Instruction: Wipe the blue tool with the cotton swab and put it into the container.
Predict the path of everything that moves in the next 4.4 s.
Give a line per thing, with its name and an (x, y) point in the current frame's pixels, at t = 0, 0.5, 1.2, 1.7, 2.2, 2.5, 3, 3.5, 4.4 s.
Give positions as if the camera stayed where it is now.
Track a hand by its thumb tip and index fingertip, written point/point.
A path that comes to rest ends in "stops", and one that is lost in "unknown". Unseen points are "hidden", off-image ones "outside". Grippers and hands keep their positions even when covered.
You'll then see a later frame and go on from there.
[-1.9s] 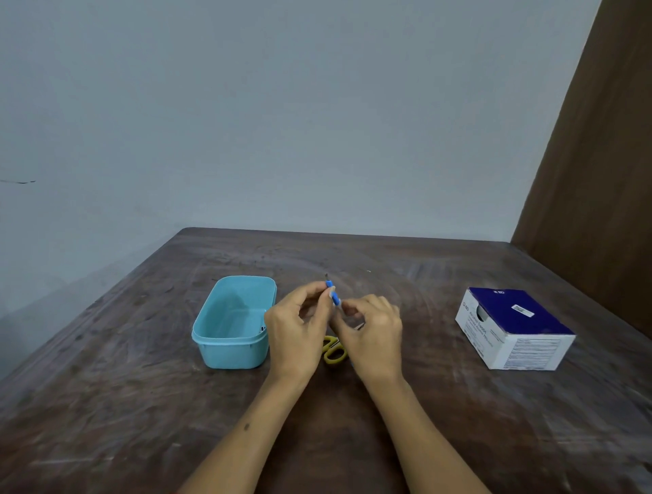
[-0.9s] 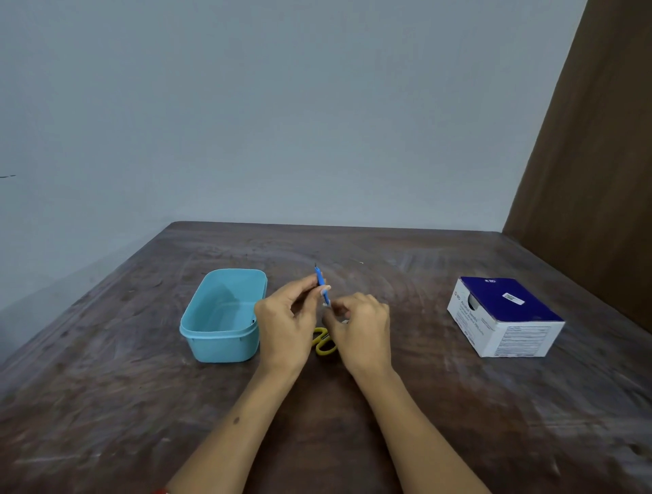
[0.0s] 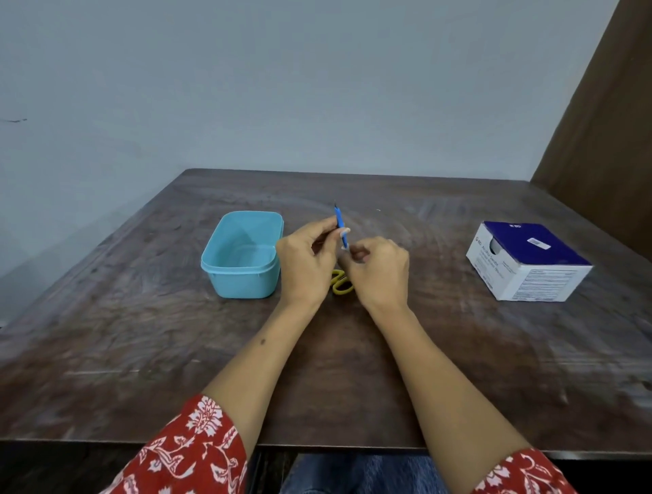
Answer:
blue-handled cuticle tool: (340, 225) (339, 222) (343, 221) (342, 221) (354, 226) (361, 234) (360, 224) (355, 235) (367, 235)
white cotton swab pad: hidden hidden hidden (350, 228) (351, 227) (374, 214) (359, 221) (364, 220) (418, 212)
left hand: (342, 228)/(341, 218) (339, 226)/(339, 216) (344, 229)/(346, 220) (338, 234)/(343, 218) (345, 242)/(354, 230) (348, 244)/(357, 230) (348, 238)/(354, 227) (348, 242)/(353, 228) (346, 251)/(354, 235)
right hand: (337, 253)/(343, 259) (335, 251)/(339, 257) (339, 244)/(344, 248) (348, 230)/(350, 217) (351, 224)/(353, 216) (374, 214)/(375, 207) (357, 218)/(362, 214) (363, 218)/(365, 216) (418, 214)/(414, 214)

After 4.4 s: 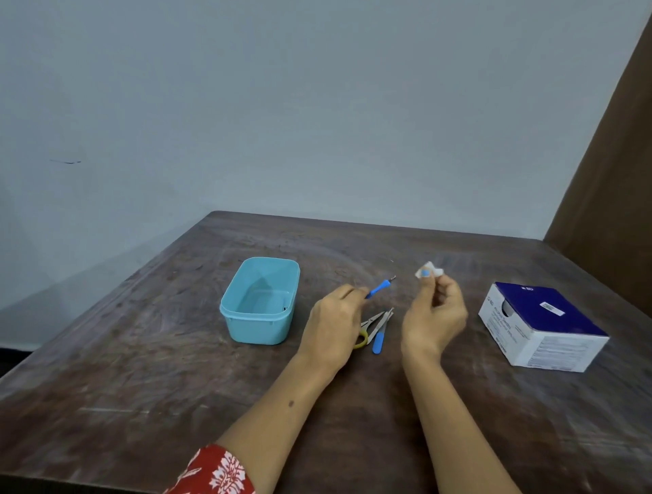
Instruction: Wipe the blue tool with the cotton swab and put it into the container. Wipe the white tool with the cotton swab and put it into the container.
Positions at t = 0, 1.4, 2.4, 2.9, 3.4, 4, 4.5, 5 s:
blue-handled cuticle tool: (379, 288) (284, 302) stops
metal nail file with blue handle: (381, 336) (381, 336) (372, 306) (362, 286) (357, 275) (376, 292) (384, 305) (377, 298)
white cotton swab pad: (429, 270) (415, 284) (429, 285) (373, 289) (360, 292) (373, 287) (386, 280) (378, 290)
left hand: (358, 303)/(367, 287) (350, 292)/(349, 292) (366, 309)/(360, 322) (363, 310)/(363, 307) (363, 295)/(358, 291) (370, 317)/(374, 307) (373, 331)/(378, 322) (370, 323)/(373, 315)
right hand: (429, 272)/(425, 271) (418, 282)/(419, 280) (430, 283)/(430, 281) (373, 290)/(375, 280) (362, 293)/(362, 279) (382, 289)/(377, 280) (391, 283)/(389, 275) (381, 291)/(379, 287)

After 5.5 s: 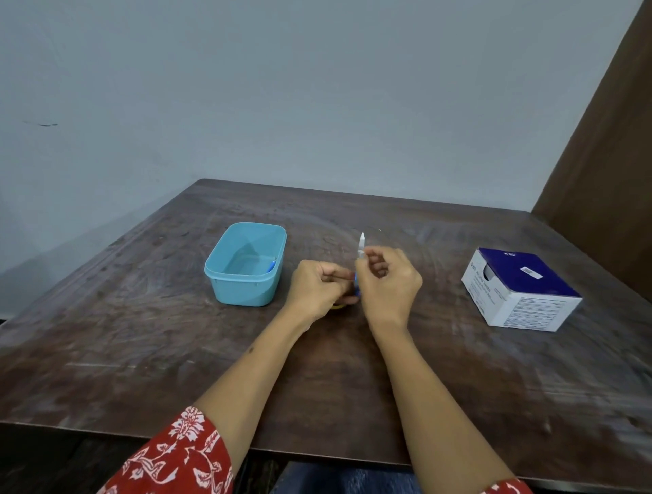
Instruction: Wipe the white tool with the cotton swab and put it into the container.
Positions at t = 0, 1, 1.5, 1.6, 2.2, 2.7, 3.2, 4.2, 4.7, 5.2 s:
metal nail file with blue handle: (360, 261) (358, 253) (347, 251) (345, 247) (337, 238) (344, 244) (341, 244) (343, 243) (352, 255) (358, 263)
white cotton swab pad: (362, 253) (359, 256) (349, 256) (345, 263) (342, 265) (350, 259) hidden hidden (355, 251) (360, 248)
left hand: (352, 287)/(357, 279) (344, 282)/(354, 272) (340, 272)/(348, 261) (334, 267)/(347, 259) (337, 259)/(339, 251) (338, 261)/(340, 249) (335, 256)/(340, 250) (342, 254)/(348, 255) (348, 281)/(355, 269) (350, 287)/(357, 276)
right hand: (363, 257)/(361, 252) (360, 261)/(359, 256) (351, 263)/(349, 253) (347, 267)/(346, 262) (345, 266)/(341, 257) (353, 260)/(351, 254) (339, 268)/(336, 260) (344, 271)/(342, 266) (361, 257)/(357, 246) (367, 254)/(363, 242)

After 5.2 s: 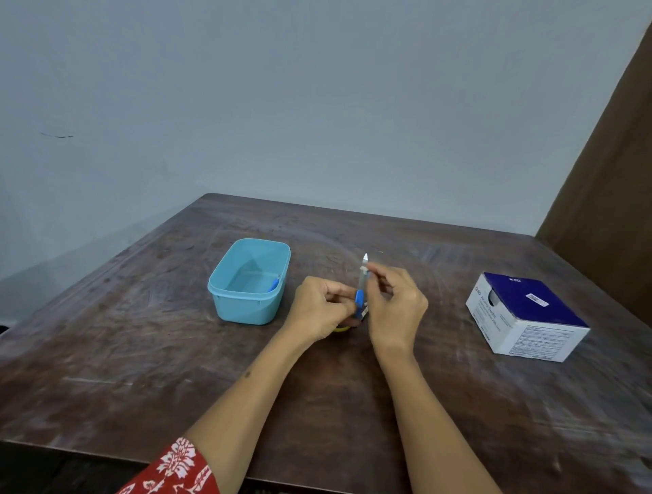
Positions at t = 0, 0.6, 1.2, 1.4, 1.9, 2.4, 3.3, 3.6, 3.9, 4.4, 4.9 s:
metal nail file with blue handle: (362, 283) (360, 281) (361, 284) (367, 291) (362, 275) (362, 279) (359, 273) (361, 277) (364, 287) (354, 256) (262, 267)
white cotton swab pad: (364, 269) (361, 272) (362, 274) (373, 265) (361, 276) (364, 268) (357, 277) (360, 273) (367, 268) (390, 269) (386, 271)
left hand: (353, 308)/(360, 297) (350, 303)/(359, 290) (348, 309)/(360, 297) (352, 313)/(364, 300) (351, 306)/(361, 292) (350, 303)/(360, 289) (347, 304)/(359, 293) (349, 306)/(362, 296) (354, 311)/(362, 300) (345, 280)/(352, 266) (246, 274)/(243, 270)
right hand: (371, 275)/(367, 263) (366, 279)/(362, 269) (365, 279)/(362, 272) (375, 275)/(373, 265) (364, 281)/(362, 274) (367, 276)/(366, 268) (360, 281)/(359, 276) (363, 280)/(362, 272) (373, 272)/(370, 264) (397, 275)/(394, 266) (393, 276)/(391, 271)

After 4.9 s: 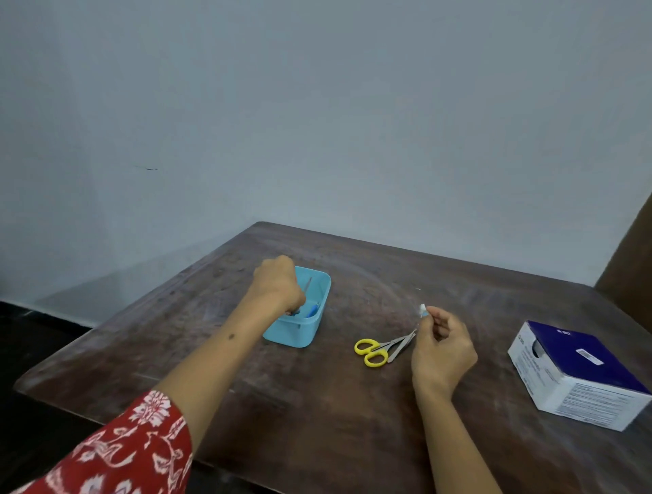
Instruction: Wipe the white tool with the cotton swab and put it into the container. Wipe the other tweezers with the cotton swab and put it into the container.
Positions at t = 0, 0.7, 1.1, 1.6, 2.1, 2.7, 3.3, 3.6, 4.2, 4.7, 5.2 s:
metal nail file with blue handle: (305, 294) (299, 304) (296, 309) stops
metal tweezers: (402, 346) (402, 346) (422, 336) (423, 311) (398, 298) (386, 297) (390, 296) (386, 293) (385, 292) (397, 301) (395, 300)
white cotton swab pad: (423, 310) (440, 315) (455, 325) (442, 318) (403, 314) (401, 313) (394, 314) (391, 314) (401, 313) (402, 312) (392, 312)
left hand: (290, 299)/(287, 295) (347, 287)/(342, 290) (399, 347)/(395, 339) (401, 316)/(401, 314) (387, 322)/(386, 309) (378, 323)/(389, 313) (388, 317)/(393, 315) (384, 315)/(390, 314) (384, 318)/(391, 313) (389, 327)/(389, 309) (386, 327)/(392, 309)
right hand: (430, 315)/(427, 310) (450, 323)/(449, 300) (459, 327)/(460, 316) (438, 314)/(440, 315) (402, 310)/(411, 310) (404, 313)/(404, 300) (393, 315)/(402, 300) (386, 316)/(391, 311) (398, 316)/(417, 309) (403, 309)/(413, 303) (387, 317)/(404, 307)

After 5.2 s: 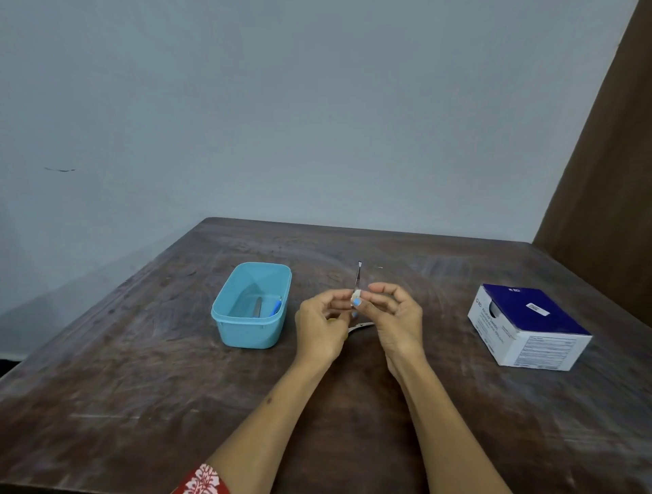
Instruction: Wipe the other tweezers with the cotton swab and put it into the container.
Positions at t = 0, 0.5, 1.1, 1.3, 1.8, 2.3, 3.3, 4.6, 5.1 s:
metal tweezers: (358, 286) (355, 284) (357, 288) (364, 295) (356, 286) (364, 296) (362, 293) (365, 291) (364, 302)
white cotton swab pad: (357, 296) (354, 292) (356, 290) (365, 284) (354, 293) (362, 287) (360, 292) (364, 288) (364, 283)
left hand: (353, 312)/(357, 293) (344, 313)/(352, 297) (345, 317)/(353, 300) (352, 320)/(360, 302) (341, 318)/(352, 299) (357, 320)/(360, 304) (350, 321)/(358, 309) (351, 317)/(358, 303) (357, 327)/(362, 311)
right hand: (352, 301)/(368, 289) (352, 295)/(351, 294) (356, 292)/(355, 291) (362, 288)/(361, 287) (350, 295)/(351, 292) (359, 288)/(362, 286) (357, 290)/(356, 297) (360, 285)/(359, 291) (359, 283)/(361, 290)

